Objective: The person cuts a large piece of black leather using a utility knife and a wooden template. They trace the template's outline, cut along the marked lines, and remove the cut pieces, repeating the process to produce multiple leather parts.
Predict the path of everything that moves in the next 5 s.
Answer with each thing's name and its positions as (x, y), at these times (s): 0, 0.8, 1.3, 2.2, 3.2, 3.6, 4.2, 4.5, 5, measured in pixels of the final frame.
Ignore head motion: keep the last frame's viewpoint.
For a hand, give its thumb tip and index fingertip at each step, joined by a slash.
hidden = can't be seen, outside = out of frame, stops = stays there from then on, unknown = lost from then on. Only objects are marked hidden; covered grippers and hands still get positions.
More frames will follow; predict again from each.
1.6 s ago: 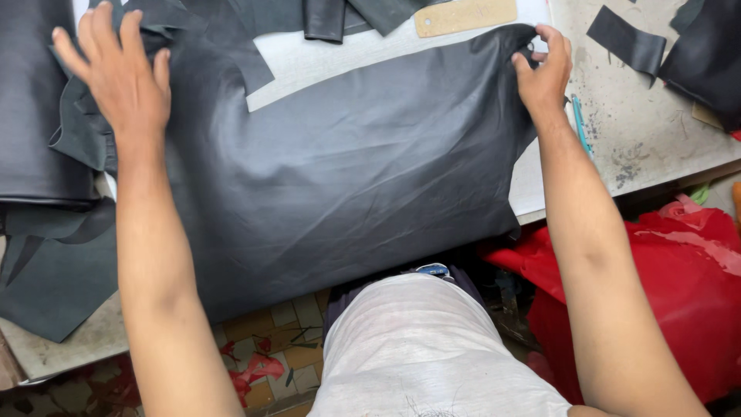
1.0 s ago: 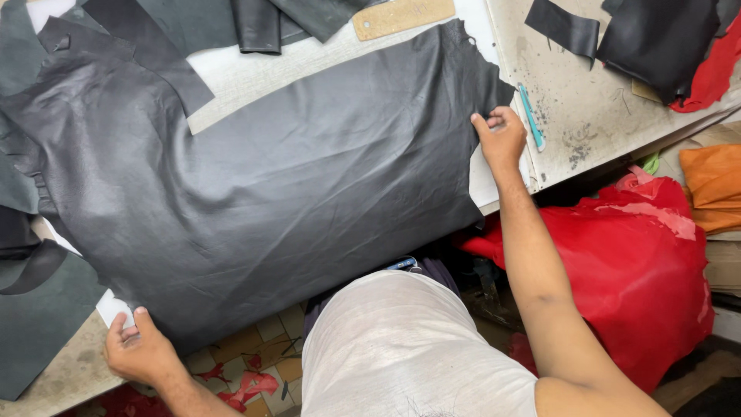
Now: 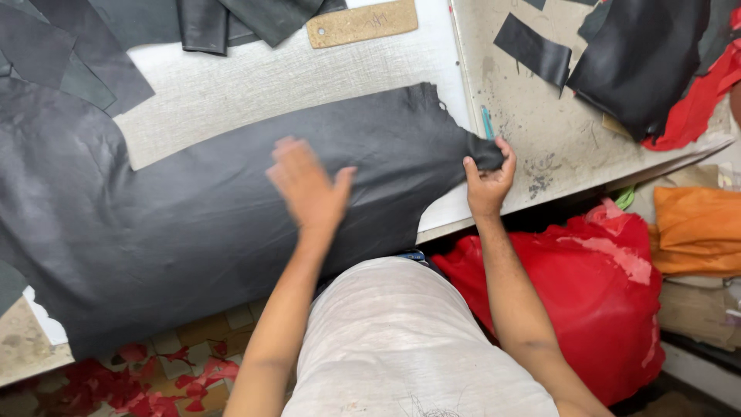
large black leather hide: (208, 220) (193, 230) (146, 278) (146, 278) (170, 269) (177, 261) (187, 256) (200, 275) (192, 268)
long black leather template piece: (276, 17) (276, 17) (164, 2) (209, 178) (254, 168) (262, 176) (262, 176) (262, 176) (245, 188)
left hand: (350, 171)/(296, 143) (302, 124)/(295, 102) (220, 25)/(222, 23) (127, 209)/(114, 187) (9, 242)/outside (21, 252)/(11, 267) (37, 268)/(29, 281) (34, 283)/(10, 293) (73, 231)/(68, 239)
right hand: (469, 162)/(500, 141) (462, 136)/(466, 121) (384, 207)/(385, 193) (359, 117)/(356, 98) (407, 118)/(420, 115) (448, 148)/(469, 141) (475, 154)/(479, 152) (483, 169)/(488, 168) (412, 145)/(424, 145)

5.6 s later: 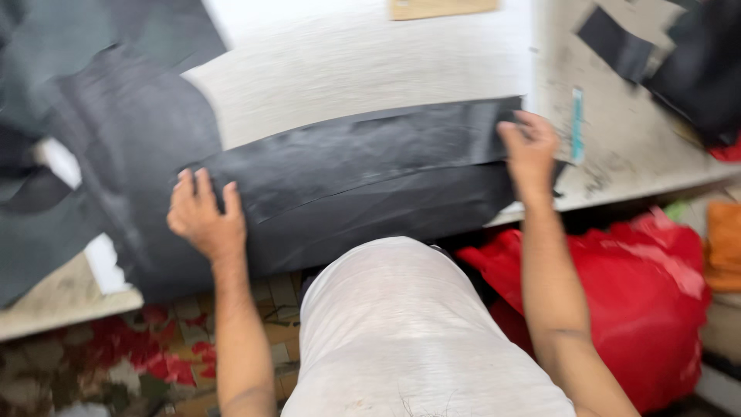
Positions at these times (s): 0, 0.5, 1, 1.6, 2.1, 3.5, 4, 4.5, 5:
long black leather template piece: (359, 151) (368, 168) (375, 153) (369, 146) (340, 144) (340, 170) stops
teal utility knife: (577, 125) (577, 125) (577, 125) (577, 125) (577, 125) (581, 112) (181, 180) (188, 172) (236, 169)
left hand: (235, 186)/(205, 173) (227, 174)/(199, 161) (227, 183)/(201, 170) (194, 178)/(171, 166) (176, 168)/(152, 170) (243, 195)/(215, 184) (242, 205)/(213, 199) stops
right hand: (500, 119)/(515, 104) (483, 202)/(493, 198) (520, 131)/(524, 131) (503, 131)/(512, 119) (488, 128)/(493, 118) (559, 76)/(574, 62) (191, 177)/(175, 181) (196, 158)/(179, 176) (256, 169)/(228, 171)

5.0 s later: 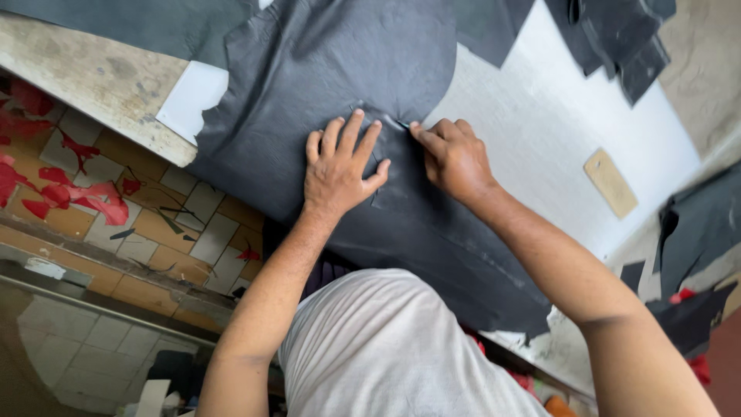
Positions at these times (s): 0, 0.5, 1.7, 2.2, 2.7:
teal utility knife: (417, 131) (484, 165) (414, 142) (399, 195) (424, 195)
left hand: (384, 160)/(373, 124) (376, 109)/(368, 96) (384, 65)/(366, 57) unknown
right hand: (430, 149)/(412, 126) (477, 169)/(477, 149) (415, 148)/(409, 133) (395, 198)/(402, 179) (435, 207)/(424, 189)

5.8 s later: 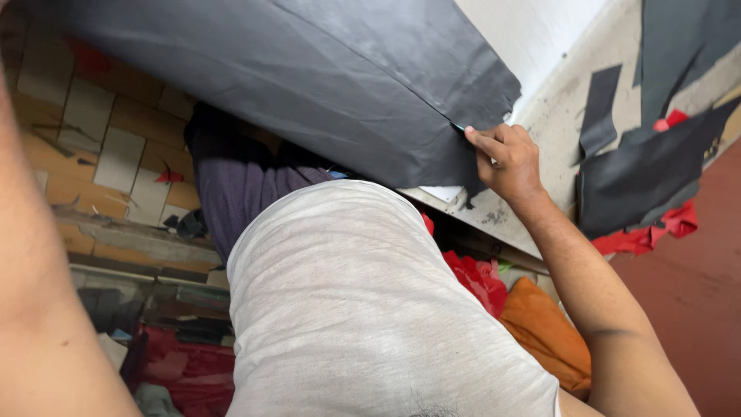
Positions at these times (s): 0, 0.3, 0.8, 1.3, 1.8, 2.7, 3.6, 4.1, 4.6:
teal utility knife: (472, 136) (490, 138) (523, 161) (583, 151) (599, 150) (579, 192) (567, 198) outside outside
right hand: (475, 140)/(465, 134) (491, 149)/(478, 138) (508, 168)/(502, 161) (530, 156)/(548, 136) (533, 138)/(549, 124) (511, 187)/(524, 174) (530, 183)/(547, 168) (351, 8)/outside outside

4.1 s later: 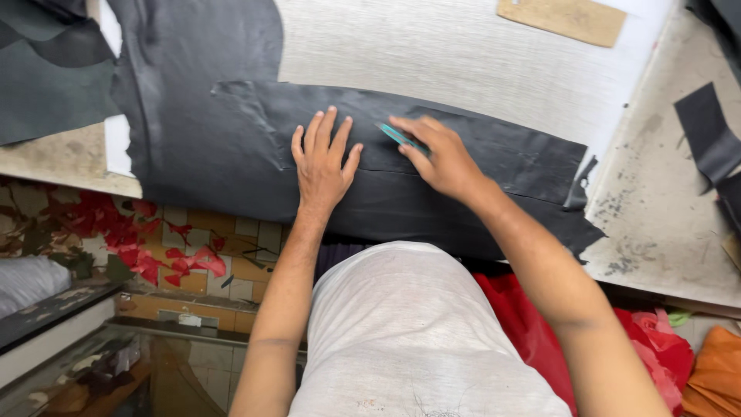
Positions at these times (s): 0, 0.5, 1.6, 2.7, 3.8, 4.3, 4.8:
long black leather template piece: (405, 137) (405, 137) (405, 137) (405, 137) (413, 125) (383, 108) (365, 96)
teal utility knife: (402, 139) (338, 86) (366, 98) (519, 135) (584, 162) stops
thin black leather strip: hidden hidden (343, 93) (404, 93) hidden hidden hidden
left hand: (360, 149)/(349, 122) (356, 140)/(333, 103) (327, 80)/(316, 77) (298, 63)/(293, 60) (261, 118)/(240, 84) (259, 6)/outside outside
right hand: (404, 149)/(393, 120) (337, 89)/(326, 78) (372, 95)/(361, 90) (528, 141)/(514, 133) (487, 158)/(514, 123) (499, 147)/(520, 119) (487, 154)/(511, 128)

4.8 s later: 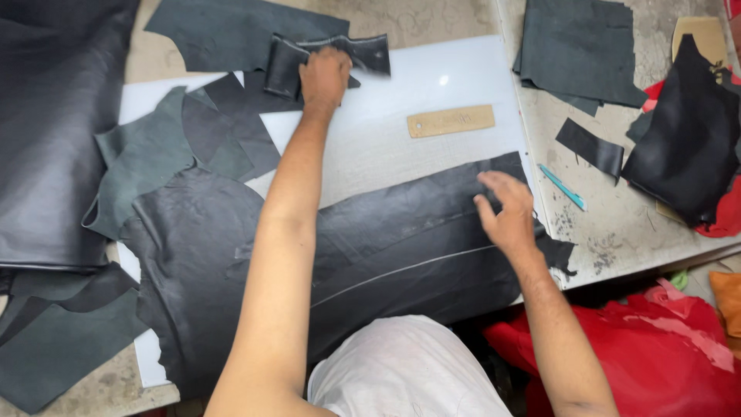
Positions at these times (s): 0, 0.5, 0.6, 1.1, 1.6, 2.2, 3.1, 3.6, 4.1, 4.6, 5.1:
long black leather template piece: (388, 218) (388, 218) (388, 218) (388, 218) (388, 198) (457, 163) (537, 85) (595, 30) hidden hidden hidden
long black leather piece with chalk mark on its back: (324, 60) (399, 279) (434, 276) (366, 188) (387, 185) (445, 158) (502, 73) (532, 30) (532, 30) hidden hidden
long curved black leather panel: (399, 253) (399, 253) (399, 253) (399, 253) (399, 253) (399, 253) (399, 253) (399, 253) (354, 225) (311, 332) (307, 294)
left hand: (352, 61)/(349, 53) (372, 303)/(373, 286) (334, 315)/(335, 300) (262, 219)/(243, 200) (290, 204)/(282, 203) (418, 172)/(406, 162) unknown
right hand: (476, 199)/(480, 175) (482, 289)/(477, 287) (536, 268)/(532, 263) (456, 184)/(460, 160) (461, 203)/(464, 181) (470, 202)/(477, 187) (482, 201)/(500, 175) (474, 191)/(490, 166) (428, 187)/(425, 177) (371, 268)/(362, 262) (388, 238)/(385, 230)

